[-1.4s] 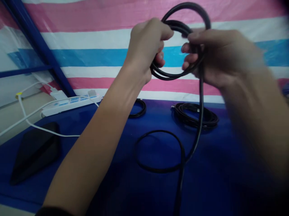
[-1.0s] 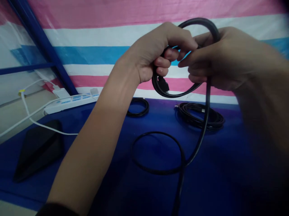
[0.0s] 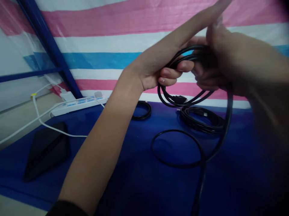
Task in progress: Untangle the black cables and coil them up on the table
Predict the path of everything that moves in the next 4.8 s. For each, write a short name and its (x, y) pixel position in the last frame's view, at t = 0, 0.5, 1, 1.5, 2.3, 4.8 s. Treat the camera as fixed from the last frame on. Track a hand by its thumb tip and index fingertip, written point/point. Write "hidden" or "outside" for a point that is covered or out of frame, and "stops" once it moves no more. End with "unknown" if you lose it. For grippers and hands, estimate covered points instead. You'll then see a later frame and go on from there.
black HDMI cable: (187, 75) (187, 60) (191, 46) (199, 37) (199, 47) hidden
left hand: (224, 1)/(213, 53) (192, 3)/(186, 26) outside/(176, 17) outside/(184, 31) outside/(180, 27) unknown
right hand: (212, 12)/(199, 66) (229, 0)/(199, 50) outside/(203, 37) (208, 26)/(207, 37) (201, 30)/(217, 29) unknown

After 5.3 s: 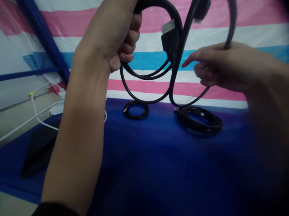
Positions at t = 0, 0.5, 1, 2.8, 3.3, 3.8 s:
black HDMI cable: (153, 48) (148, 51) (164, 56) (145, 84) (144, 84) (141, 60)
left hand: outside/(123, 12) (152, 8)/(126, 22) (177, 11)/(148, 29) (163, 72)/(140, 74) (160, 66)/(144, 69) (147, 24)/(128, 34)
right hand: (193, 59)/(187, 66) (179, 83)/(168, 76) (173, 68)/(161, 56) (213, 74)/(206, 75) (200, 106)/(188, 103) (174, 119)/(176, 121)

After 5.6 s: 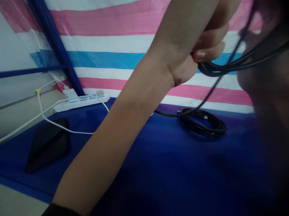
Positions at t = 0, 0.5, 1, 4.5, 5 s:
black HDMI cable: (230, 51) (200, 64) (189, 81) (180, 92) (193, 71)
left hand: outside/(234, 5) (212, 29)/(176, 38) (198, 84)/(184, 73) (226, 55)/(195, 68) unknown

